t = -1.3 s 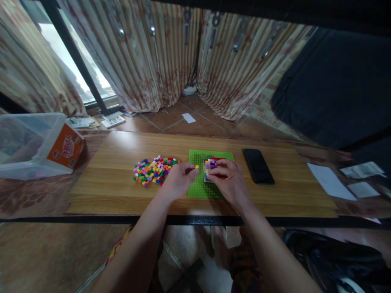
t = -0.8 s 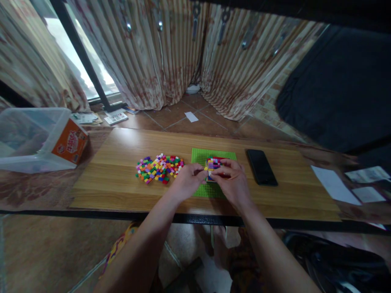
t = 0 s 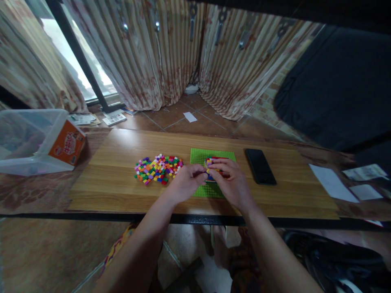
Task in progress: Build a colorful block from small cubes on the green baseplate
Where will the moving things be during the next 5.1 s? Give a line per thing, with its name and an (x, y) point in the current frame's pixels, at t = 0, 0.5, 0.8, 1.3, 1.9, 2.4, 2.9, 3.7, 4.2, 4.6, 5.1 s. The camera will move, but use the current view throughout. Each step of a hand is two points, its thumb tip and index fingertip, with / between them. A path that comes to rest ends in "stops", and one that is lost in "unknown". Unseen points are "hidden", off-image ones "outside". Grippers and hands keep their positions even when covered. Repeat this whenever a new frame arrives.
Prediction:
small dark blue cube: hidden hidden (208, 171) (198, 166) (198, 165) (199, 167) (209, 169) hidden hidden hidden hidden
left hand: (209, 176)/(209, 180) (212, 176)/(212, 181) (208, 173)/(209, 177) (199, 168)/(199, 172) (199, 168)/(200, 172) (200, 171)/(202, 174) (210, 174)/(211, 170) (210, 172)/(208, 169) (204, 170)/(202, 167) (204, 171)/(202, 168) (207, 174)/(207, 172)
right hand: (210, 171)/(208, 169) (213, 171)/(211, 174) (218, 170)/(216, 172) (212, 174)/(212, 176) (212, 173)/(211, 177) (211, 175)/(211, 178) (212, 171)/(209, 173) (221, 172)/(221, 172) (214, 175)/(215, 176) (214, 175)/(215, 177) (217, 172)/(217, 175)

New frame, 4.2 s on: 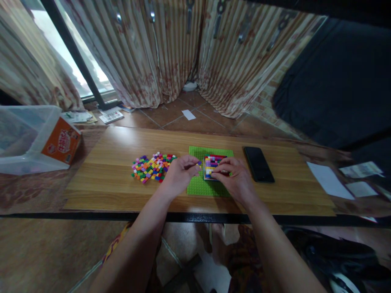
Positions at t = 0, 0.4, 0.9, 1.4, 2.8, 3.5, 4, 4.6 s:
small yellow cube: hidden hidden hidden (209, 173) (199, 170) (200, 170) (201, 171) (208, 172)
left hand: (203, 168)/(200, 166) (202, 169)/(200, 166) (205, 173)/(206, 170) (213, 177)/(214, 172) (201, 173)/(203, 173) (202, 174)/(204, 173) (201, 175)/(204, 174) (207, 176)/(209, 175)
right hand: (212, 173)/(213, 174) (212, 173)/(213, 175) (215, 171)/(215, 173) (213, 170)/(211, 175) (214, 173)/(216, 175) (214, 171)/(217, 173) (213, 171)/(216, 172) (219, 167)/(218, 169)

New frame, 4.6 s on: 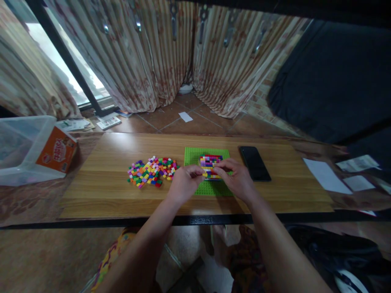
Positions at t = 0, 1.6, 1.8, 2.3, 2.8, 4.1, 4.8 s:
left hand: (202, 178)/(205, 177) (189, 170)/(193, 173) (164, 155)/(167, 158) (140, 151)/(144, 154) unknown
right hand: (214, 169)/(213, 170) (210, 167)/(214, 171) (199, 172)/(200, 177) (158, 190)/(162, 186) (162, 178)/(166, 175) (210, 167)/(208, 160) (218, 172)/(216, 169)

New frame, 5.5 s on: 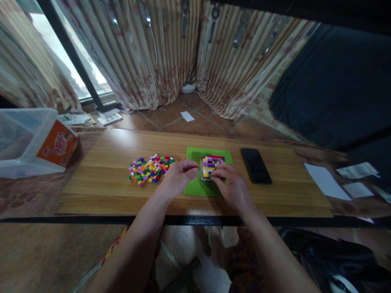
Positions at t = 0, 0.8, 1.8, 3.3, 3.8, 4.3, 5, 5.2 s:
small red cube: (197, 168) (200, 172) (208, 178) hidden hidden hidden hidden hidden
left hand: (201, 171)/(200, 170) (202, 176)/(205, 173) (208, 177)/(211, 173) (203, 173)/(205, 173) (203, 173)/(205, 175) (201, 173)/(203, 180) (167, 159)/(171, 157) (155, 156)/(158, 154)
right hand: (213, 176)/(210, 179) (213, 175)/(209, 173) (209, 182)/(207, 180) (214, 174)/(213, 171) (213, 173)/(213, 172) (223, 167)/(221, 165) (185, 182)/(182, 176) (171, 184)/(179, 164)

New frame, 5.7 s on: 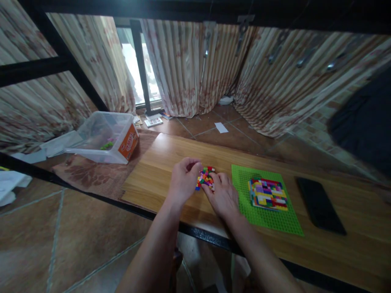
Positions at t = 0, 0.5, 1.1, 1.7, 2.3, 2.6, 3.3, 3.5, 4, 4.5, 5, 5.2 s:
handful of colorful cubes: hidden hidden hidden hidden hidden (209, 180) (214, 182) (218, 181) (231, 179) (221, 183) (171, 170) (164, 170)
left hand: (202, 164)/(202, 164) (201, 163)/(201, 163) (199, 161)/(199, 160) (195, 158)/(193, 157) (186, 155)/(184, 155) (188, 156)/(187, 156) (194, 158)/(192, 158) (203, 160)/(202, 161) (217, 166)/(226, 168) (216, 168)/(222, 165) (166, 157)/(167, 154) (161, 158)/(160, 154)
right hand: (204, 185)/(209, 175) (205, 185)/(210, 183) (207, 184)/(208, 183) (208, 183)/(208, 184) (206, 182)/(210, 186) (205, 182)/(209, 187) (211, 176)/(213, 185) (223, 165)/(222, 177) (243, 158)/(232, 171) (259, 159)/(244, 168) (223, 202)/(226, 187) (218, 197)/(218, 188)

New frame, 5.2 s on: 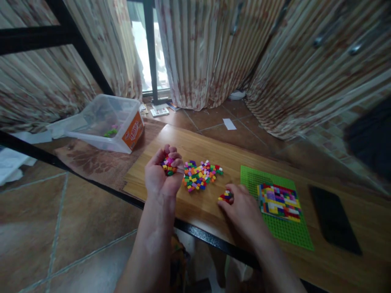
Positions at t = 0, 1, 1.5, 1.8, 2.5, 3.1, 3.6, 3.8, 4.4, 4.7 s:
handful of colorful cubes: (169, 165) (168, 168) (171, 168) (172, 168) (177, 169) (203, 177) (176, 166) (177, 166) (170, 165) (170, 166)
small bunch of colorful cubes: (225, 196) (209, 188) (211, 187) (212, 187) (212, 185) (210, 173) hidden hidden hidden hidden
left hand: (167, 151)/(167, 148) (165, 152)/(165, 149) (169, 152)/(169, 149) (169, 152)/(171, 149) (176, 153)/(177, 151) (199, 161)/(205, 159) (172, 155)/(175, 151) (171, 154)/(174, 150) (166, 153)/(168, 149) (166, 153)/(167, 150)
right hand: (222, 198)/(223, 189) (209, 190)/(206, 187) (210, 187)/(205, 188) (209, 189)/(209, 183) (211, 187)/(209, 182) (213, 180)/(215, 169) (215, 182)/(210, 181) (200, 186)/(199, 184) (204, 185)/(199, 181) (200, 184)/(198, 183)

